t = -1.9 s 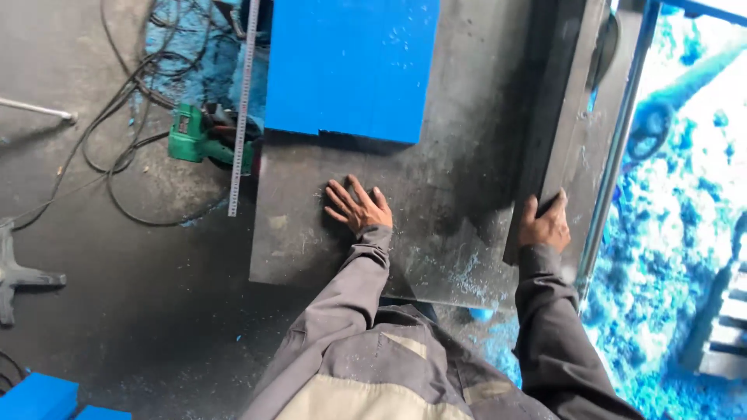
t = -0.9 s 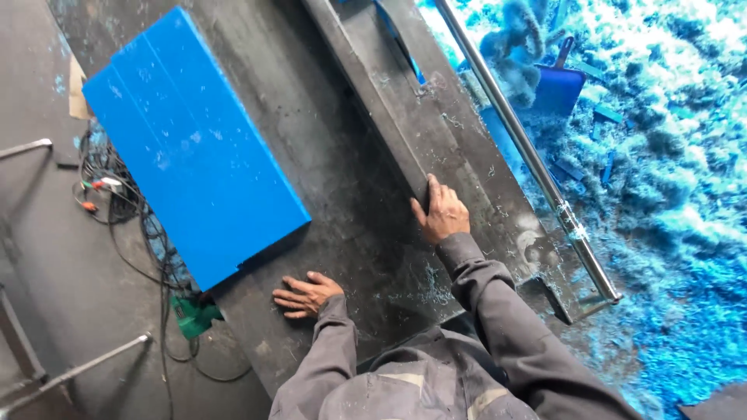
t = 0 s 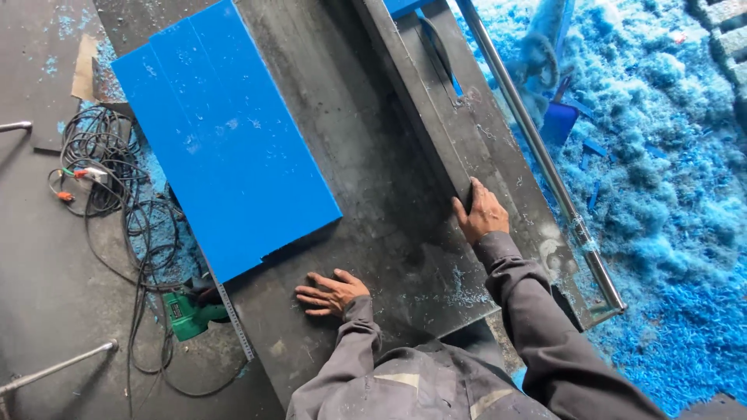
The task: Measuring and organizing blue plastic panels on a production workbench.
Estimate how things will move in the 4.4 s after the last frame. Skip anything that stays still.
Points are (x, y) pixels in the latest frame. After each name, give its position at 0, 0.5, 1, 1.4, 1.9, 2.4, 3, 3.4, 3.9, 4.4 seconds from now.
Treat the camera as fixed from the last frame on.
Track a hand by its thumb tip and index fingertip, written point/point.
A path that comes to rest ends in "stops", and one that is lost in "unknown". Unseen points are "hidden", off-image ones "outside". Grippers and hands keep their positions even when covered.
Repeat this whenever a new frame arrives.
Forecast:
left hand: (334, 271)/(310, 273) (338, 273)/(314, 276) (339, 275)/(313, 277) (338, 278)/(313, 278) (415, 209)/(401, 187) (458, 178)/(428, 148) (462, 182)/(438, 120) (457, 181)/(436, 118) (456, 184)/(437, 121) (456, 187)/(436, 126)

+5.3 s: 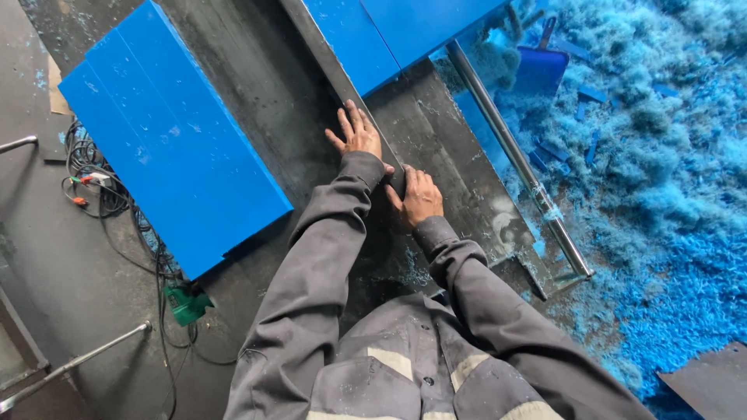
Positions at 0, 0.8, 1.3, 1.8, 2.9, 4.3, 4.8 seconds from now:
narrow blue plastic strip: (347, 41) (347, 41) (347, 41) (370, 67) (401, 116) (443, 208) (241, 117)
left hand: (388, 175)/(359, 113) (390, 177)/(359, 115) (391, 174)/(360, 114) (392, 177)/(359, 115) (386, 172)/(350, 111) (325, 158)/(297, 134) (260, 203)/(221, 157)
right hand: (386, 190)/(405, 168) (395, 183)/(406, 169) (414, 154)/(409, 153) (387, 113)/(377, 97) (432, 191)/(418, 176) (490, 314)/(509, 289) (285, 148)/(296, 130)

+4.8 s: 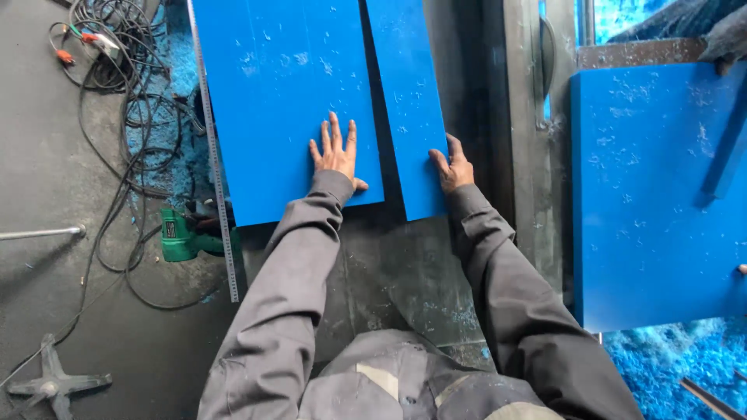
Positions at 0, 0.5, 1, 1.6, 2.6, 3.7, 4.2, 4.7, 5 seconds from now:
long steel ruler: (212, 146) (212, 146) (212, 146) (212, 146) (217, 231) (222, 180) (225, 181) (230, 190) (213, 185)
narrow blue plastic strip: (406, 93) (392, 88) (373, 66) stops
left hand: (363, 185)/(353, 120) (360, 184)/(356, 118) (361, 185)/(368, 116) (364, 179)/(352, 139) (215, 258)/(212, 265) (275, 258)/(271, 255) (273, 225)/(287, 217) (285, 236)/(287, 231) (264, 233)/(265, 218)
right hand: (431, 149)/(444, 134) (407, 126)/(421, 94) (397, 212)/(420, 173) (513, 252)/(528, 237) (534, 282)/(552, 261) (531, 279)/(550, 256) (515, 284)/(537, 264) (514, 278)/(534, 255) (512, 278)/(532, 256)

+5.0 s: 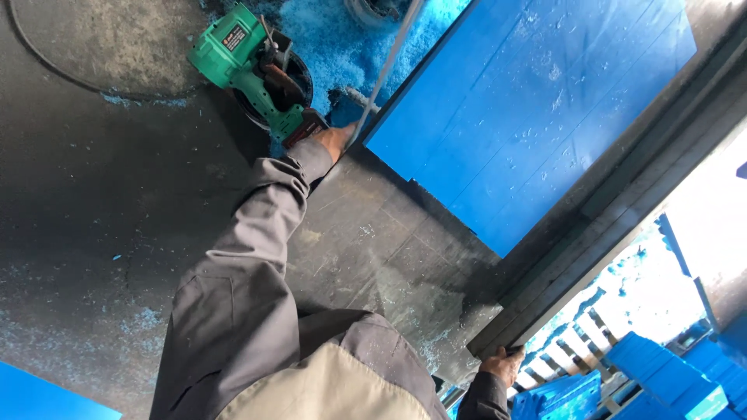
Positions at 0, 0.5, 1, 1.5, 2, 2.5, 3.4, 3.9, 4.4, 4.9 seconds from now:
long steel ruler: (389, 64) (412, 39) (430, 2) hidden hidden hidden hidden hidden hidden hidden
narrow blue plastic strip: hidden hidden hidden hidden (646, 275) (646, 275) (646, 275) (646, 275) (646, 275) (618, 287)
left hand: (348, 143)/(357, 127) (358, 145)/(356, 139) (335, 133)/(328, 136) (360, 153)/(363, 141) (535, 300)/(559, 279) (537, 305)/(575, 275) (542, 314)/(586, 280) (552, 324)/(592, 291) (551, 321)/(592, 290) (548, 323)/(586, 288)
right hand: (503, 348)/(527, 344) (502, 345)/(525, 341) (502, 341)/(526, 336) (481, 338)/(505, 340) (500, 338)/(523, 336) (499, 339)/(522, 337) (504, 350)/(527, 346) (503, 353)/(526, 348) (515, 350)/(524, 343) (571, 290)/(587, 285)

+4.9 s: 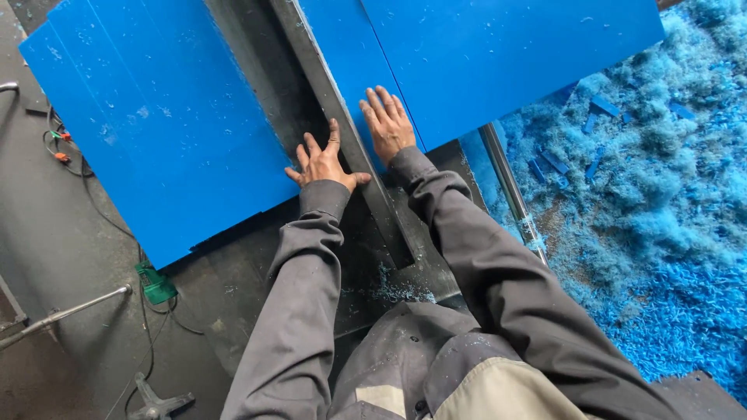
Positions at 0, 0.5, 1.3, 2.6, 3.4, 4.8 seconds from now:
narrow blue plastic strip: (356, 70) (350, 89) (354, 118) (427, 230) (146, 162) (79, 154)
left hand: (370, 178)/(333, 122) (365, 130)/(340, 87) (390, 165)/(359, 131) (420, 284)/(401, 275) (93, 185)/(89, 188) (118, 169)/(114, 164)
right hand: (373, 117)/(361, 101) (375, 150)/(366, 125) (397, 203)/(379, 182) (467, 318)/(480, 295) (212, 234)/(239, 217) (129, 207)/(164, 203)

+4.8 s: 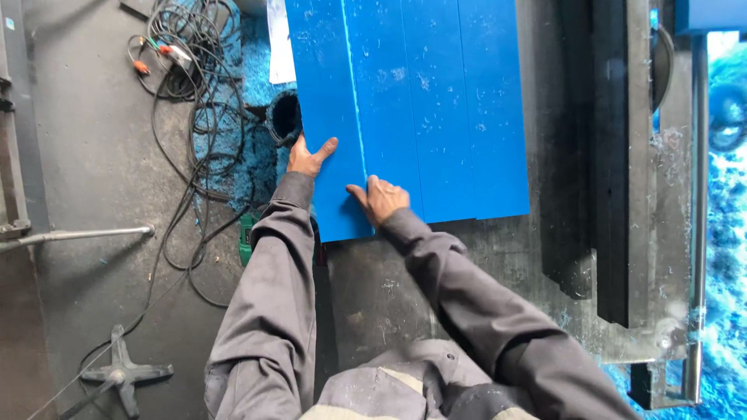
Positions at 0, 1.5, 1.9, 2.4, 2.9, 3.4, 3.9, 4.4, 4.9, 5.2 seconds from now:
narrow blue plastic strip: (327, 111) (338, 80) stops
left hand: (341, 139)/(317, 127) (441, 251)/(415, 228) (467, 271)/(430, 242) stops
right hand: (349, 187)/(372, 192) (593, 268)/(610, 253) (597, 263)/(610, 249) (592, 258)/(601, 244) stops

